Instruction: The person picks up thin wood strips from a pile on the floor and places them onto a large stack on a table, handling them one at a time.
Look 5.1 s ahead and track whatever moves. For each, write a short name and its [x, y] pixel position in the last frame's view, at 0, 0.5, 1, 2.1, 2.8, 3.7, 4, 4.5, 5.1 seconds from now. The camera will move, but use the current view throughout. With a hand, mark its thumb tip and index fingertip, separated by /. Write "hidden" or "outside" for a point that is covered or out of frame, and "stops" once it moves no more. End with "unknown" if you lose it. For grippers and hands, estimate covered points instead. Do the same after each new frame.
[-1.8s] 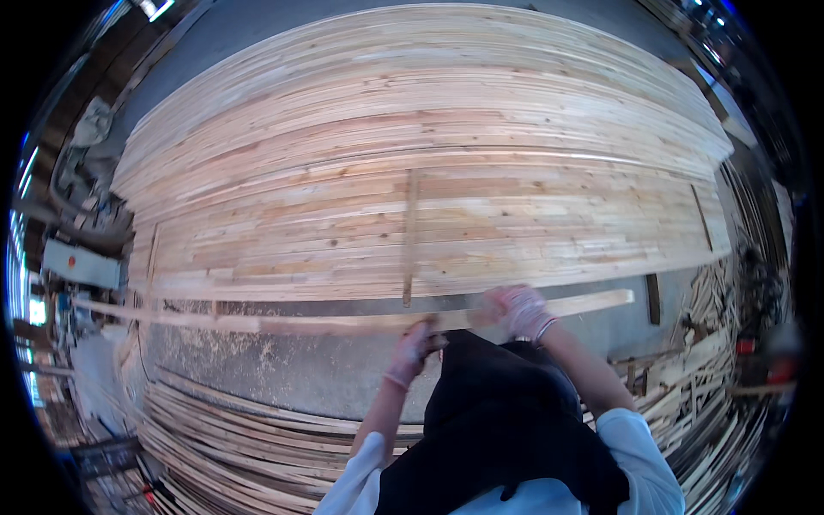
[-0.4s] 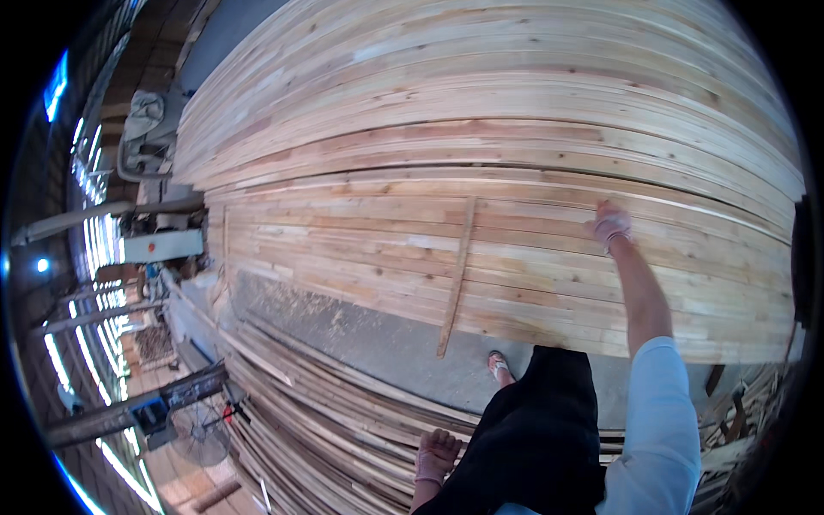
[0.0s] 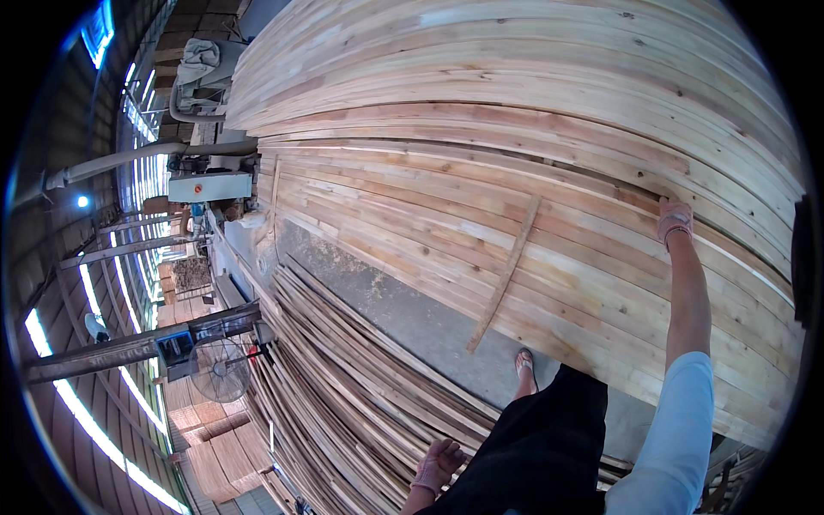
long thin wood strip: [554, 179] [541, 209] [434, 347] [383, 391] [416, 413] [354, 380] [373, 380] [344, 369] [336, 364]
left hand: [445, 441]/[445, 448] [452, 417]/[460, 419] [452, 355]/[480, 359] [407, 402]/[419, 418] [505, 455]/[520, 451] [326, 342]/[335, 345] [451, 427]/[465, 426] [390, 391]/[404, 391] [418, 418]/[435, 411]
right hand: [666, 216]/[666, 205] [663, 262]/[666, 248] [536, 460]/[552, 447] outside [501, 484]/[514, 467] [552, 506]/[563, 504] [471, 460]/[484, 458] [507, 478]/[527, 471] [464, 429]/[483, 417]

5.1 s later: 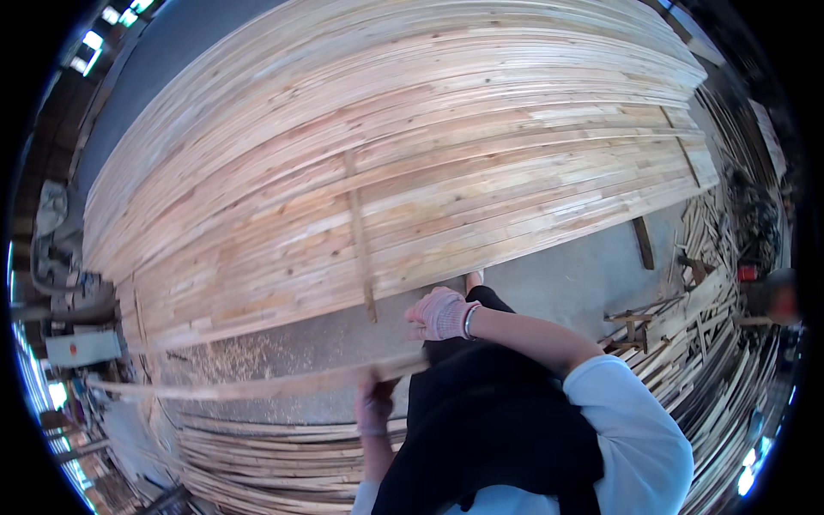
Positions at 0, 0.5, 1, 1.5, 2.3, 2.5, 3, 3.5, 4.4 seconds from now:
long thin wood strip: [399, 167] [399, 167] [423, 180] [390, 206] [363, 314] [355, 330] [340, 356] [364, 365] [329, 389]
left hand: [369, 377]/[381, 367] [357, 382]/[380, 380] [380, 345]/[403, 335] [404, 336]/[420, 334] [409, 301]/[412, 298] [402, 321]/[406, 317] [396, 347]/[400, 342] [396, 358]/[401, 354] [279, 397]/[289, 389]
right hand: [414, 335]/[420, 319] [481, 266]/[485, 267] [482, 151]/[481, 150] [490, 175]/[490, 176] [586, 315]/[576, 292] [630, 322]/[633, 309] [620, 318]/[622, 312] [585, 318]/[588, 298] [676, 267]/[677, 264]

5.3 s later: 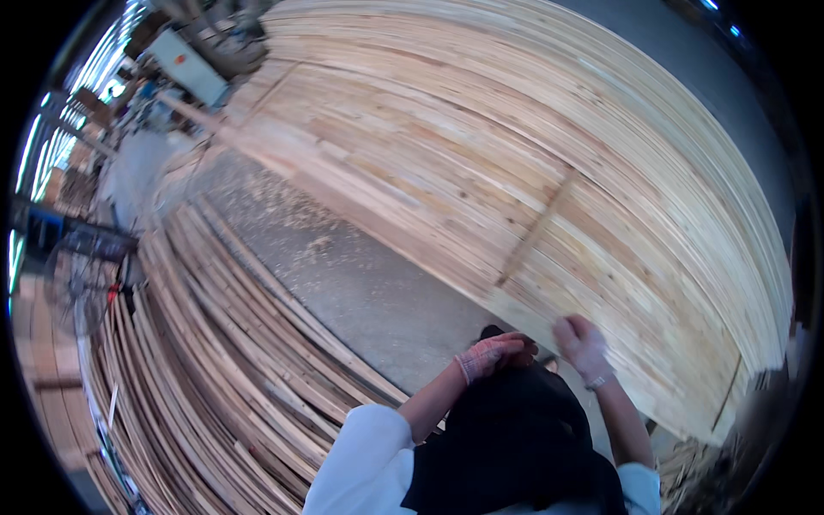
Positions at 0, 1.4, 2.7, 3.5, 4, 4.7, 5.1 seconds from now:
long thin wood strip: hidden hidden [582, 210] [501, 252] [468, 253] [469, 297] [494, 325]
left hand: [521, 344]/[532, 340] [460, 365]/[476, 367] [534, 313]/[537, 315] [548, 283]/[556, 289] [535, 297]/[536, 301] [526, 318]/[527, 321] [513, 336]/[516, 338]
right hand: [560, 323]/[559, 327] [641, 272]/[634, 274] [641, 264]/[647, 249] [610, 378]/[615, 364] [639, 434]/[640, 436] [636, 436]/[637, 434] [625, 413]/[629, 411]

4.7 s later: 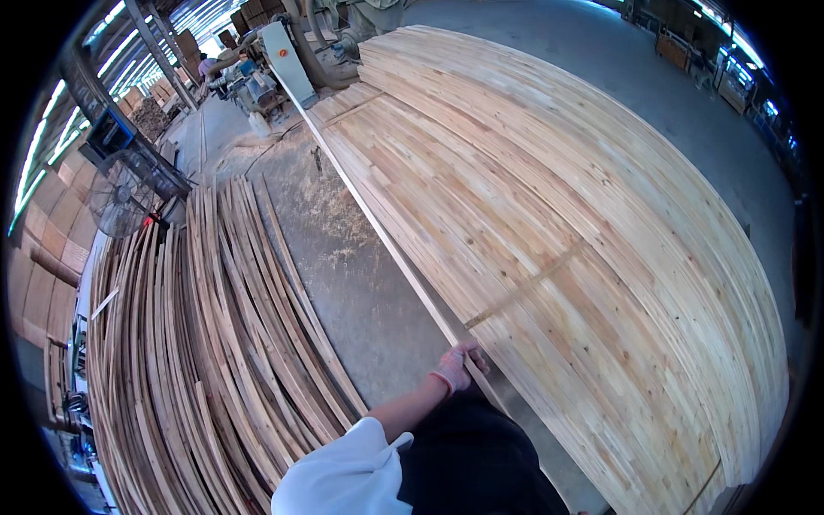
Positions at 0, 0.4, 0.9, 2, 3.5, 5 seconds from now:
long thin wood strip: [438, 318] [446, 340] [447, 340] [411, 281] hidden hidden
left hand: [476, 342]/[476, 346] [460, 356]/[464, 361] [452, 339]/[457, 344] [460, 376]/[473, 382] [454, 349]/[462, 364] [608, 185]/[598, 196]
right hand: [568, 512]/[571, 512] [555, 472]/[562, 475] [602, 483]/[600, 496] [489, 353]/[493, 363] [644, 342]/[649, 342] [680, 283]/[692, 273]

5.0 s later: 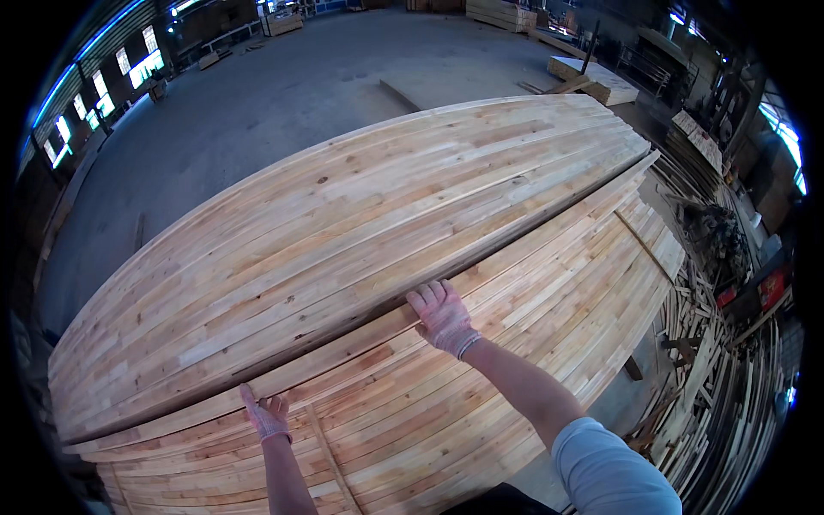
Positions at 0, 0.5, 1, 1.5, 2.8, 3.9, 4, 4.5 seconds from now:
long thin wood strip: [360, 341] [390, 405] outside outside hidden hidden hidden hidden
bunch of pale wood strips: [373, 303] [389, 350] [321, 449] stops
left hand: [242, 385]/[255, 386] [268, 427]/[284, 416] outside outside outside outside outside outside
right hand: [420, 325]/[414, 293] [449, 360]/[445, 356] [523, 495]/[516, 482] [607, 425]/[598, 413] [580, 496]/[576, 480] outside outside outside

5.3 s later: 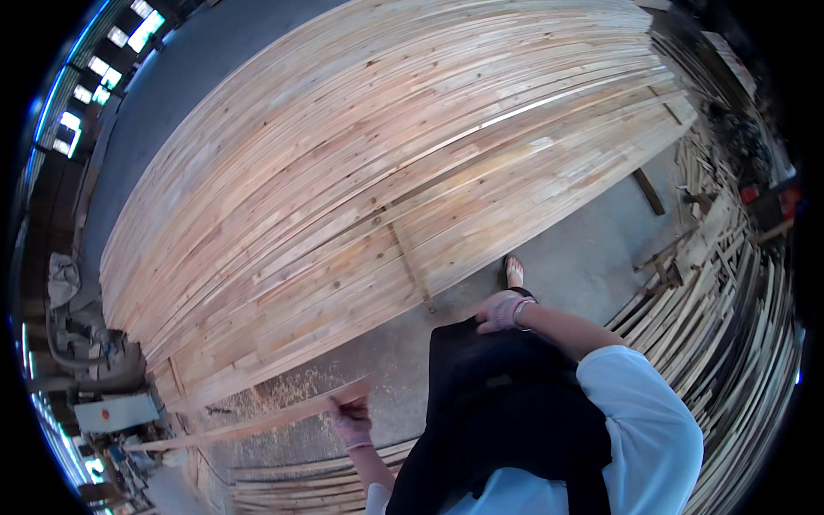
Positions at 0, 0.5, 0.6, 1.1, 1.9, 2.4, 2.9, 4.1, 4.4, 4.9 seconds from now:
long thin wood strip: [257, 422] [184, 349] [184, 349] hidden hidden hidden hidden hidden hidden hidden
long thin wood strip: hidden [428, 193] [428, 193] [412, 215] [392, 332] [401, 356] [415, 367] [389, 374] [347, 375] [401, 367]
left hand: [327, 401]/[340, 390] [413, 348]/[430, 332] [431, 323]/[449, 311] [455, 350]/[467, 343] [419, 329]/[445, 308] [416, 356]/[439, 331] [427, 364]/[446, 341] [296, 405]/[306, 397] [294, 405]/[294, 387] [493, 339]/[491, 327]
right hand: [481, 331]/[488, 323] [507, 198]/[510, 199] [510, 182]/[511, 175] [516, 167]/[517, 170] [619, 274]/[611, 271] [639, 265]/[644, 255] [627, 251]/[625, 238] [627, 226]/[624, 220] [565, 260]/[575, 252] [451, 357]/[441, 337]

